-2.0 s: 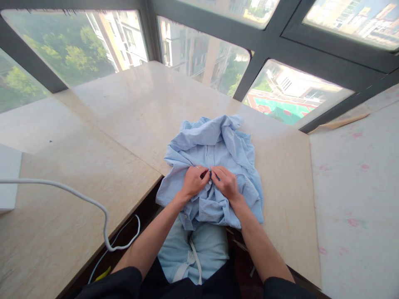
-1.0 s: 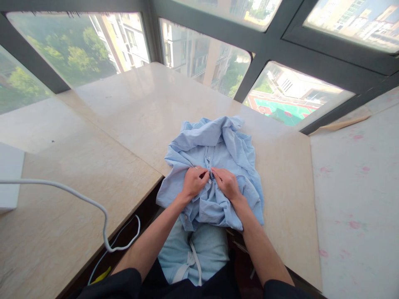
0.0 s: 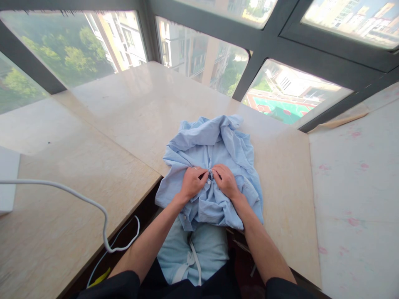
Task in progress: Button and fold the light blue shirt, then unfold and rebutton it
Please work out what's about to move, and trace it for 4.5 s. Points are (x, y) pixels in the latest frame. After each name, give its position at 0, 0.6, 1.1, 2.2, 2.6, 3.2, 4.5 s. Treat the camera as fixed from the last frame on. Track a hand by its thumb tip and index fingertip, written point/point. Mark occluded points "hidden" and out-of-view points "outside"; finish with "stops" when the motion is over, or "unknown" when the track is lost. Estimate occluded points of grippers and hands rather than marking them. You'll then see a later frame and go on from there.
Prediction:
left hand: (208, 173)/(210, 175) (209, 172)/(209, 174) (206, 172)/(208, 175) (208, 175)/(209, 175) (206, 174)/(210, 174) (207, 169)/(209, 171) (203, 149)/(200, 136)
right hand: (213, 171)/(209, 172) (213, 171)/(209, 173) (212, 171)/(210, 175) (211, 172)/(213, 179) (212, 172)/(211, 177) (211, 171)/(209, 175) (220, 173)/(223, 180)

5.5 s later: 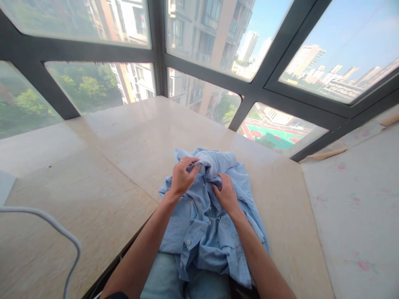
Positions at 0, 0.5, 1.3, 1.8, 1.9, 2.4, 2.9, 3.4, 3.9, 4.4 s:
left hand: (199, 164)/(200, 162) (199, 197)/(194, 170) unknown
right hand: (214, 185)/(216, 175) (223, 178)/(220, 176) (279, 192)/(285, 198) (262, 189)/(269, 185) (240, 187)/(239, 182) (206, 190)/(204, 193) (215, 190)/(212, 190) (210, 191)/(208, 187) (212, 191)/(207, 191) (214, 190)/(208, 189)

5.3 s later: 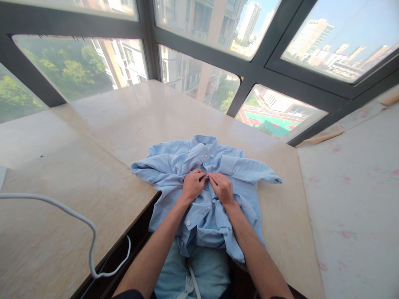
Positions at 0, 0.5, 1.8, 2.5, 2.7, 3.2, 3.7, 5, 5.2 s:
left hand: (206, 177)/(209, 177) (206, 177)/(209, 178) (205, 177)/(210, 178) (203, 181)/(210, 183) (202, 181)/(209, 182) (202, 180)/(207, 182) (209, 174)/(204, 161) (207, 172)/(211, 172) (207, 173)/(210, 174)
right hand: (211, 177)/(205, 175) (210, 176)/(208, 176) (210, 176)/(207, 180) (215, 175)/(208, 170) (212, 175)/(208, 170) (212, 176)/(209, 176) (220, 181)/(221, 182) (212, 170)/(209, 174) (212, 171)/(211, 177)

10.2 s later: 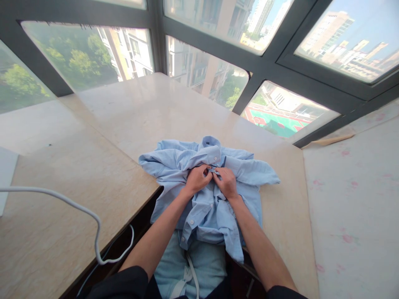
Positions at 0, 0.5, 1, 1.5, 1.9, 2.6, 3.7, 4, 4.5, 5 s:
left hand: (209, 173)/(212, 170) (206, 164)/(205, 166) (203, 164)/(201, 170) (205, 170)/(210, 164) (205, 165)/(201, 152) (202, 166)/(204, 170) (212, 171)/(212, 161) (210, 169)/(213, 166) stops
right hand: (214, 173)/(212, 171) (223, 170)/(221, 170) (223, 174)/(222, 175) (219, 179)/(217, 182) (217, 179)/(215, 181) (210, 165)/(209, 169) (215, 165)/(214, 167) (215, 165)/(214, 168) (213, 169)/(209, 168) (214, 169)/(210, 168)

